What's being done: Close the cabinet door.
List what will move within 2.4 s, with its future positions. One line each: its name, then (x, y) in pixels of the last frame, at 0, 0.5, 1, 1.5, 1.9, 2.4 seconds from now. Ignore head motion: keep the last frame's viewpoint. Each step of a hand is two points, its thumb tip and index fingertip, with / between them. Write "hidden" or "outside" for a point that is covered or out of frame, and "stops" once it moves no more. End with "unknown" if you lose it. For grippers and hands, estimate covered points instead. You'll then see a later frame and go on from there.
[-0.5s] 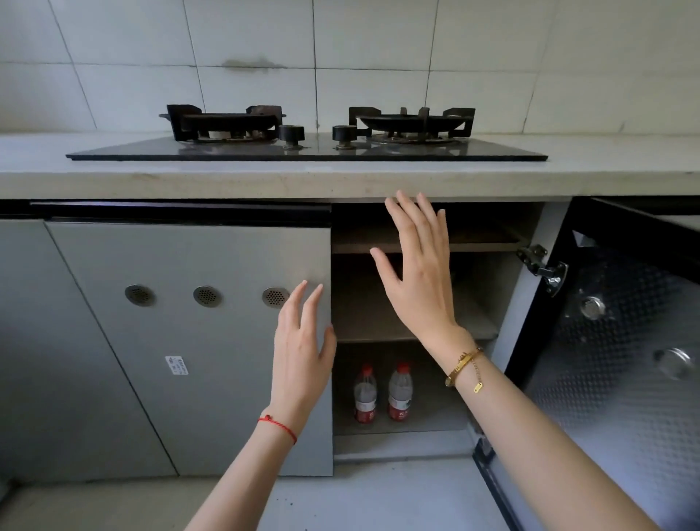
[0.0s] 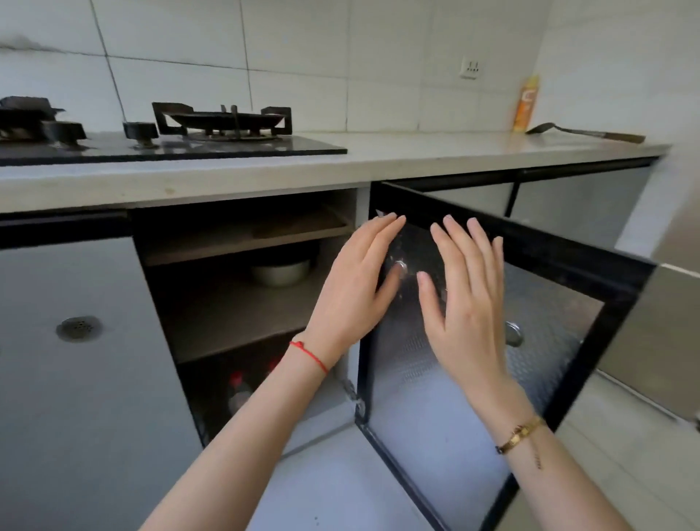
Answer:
gray cabinet door with black frame: (465, 378) (491, 332) (500, 358) (507, 427) (411, 482) (295, 485)
left hand: (394, 266)/(400, 219) (518, 231)/(525, 222) (510, 234)/(515, 229) (521, 389)/(474, 302) (362, 450)/(349, 370) (235, 438)/(195, 365)
right hand: (429, 266)/(444, 225) (632, 251)/(651, 206) (628, 287)/(611, 249) (549, 336)/(529, 271) (399, 346)/(384, 271) (211, 312)/(189, 245)

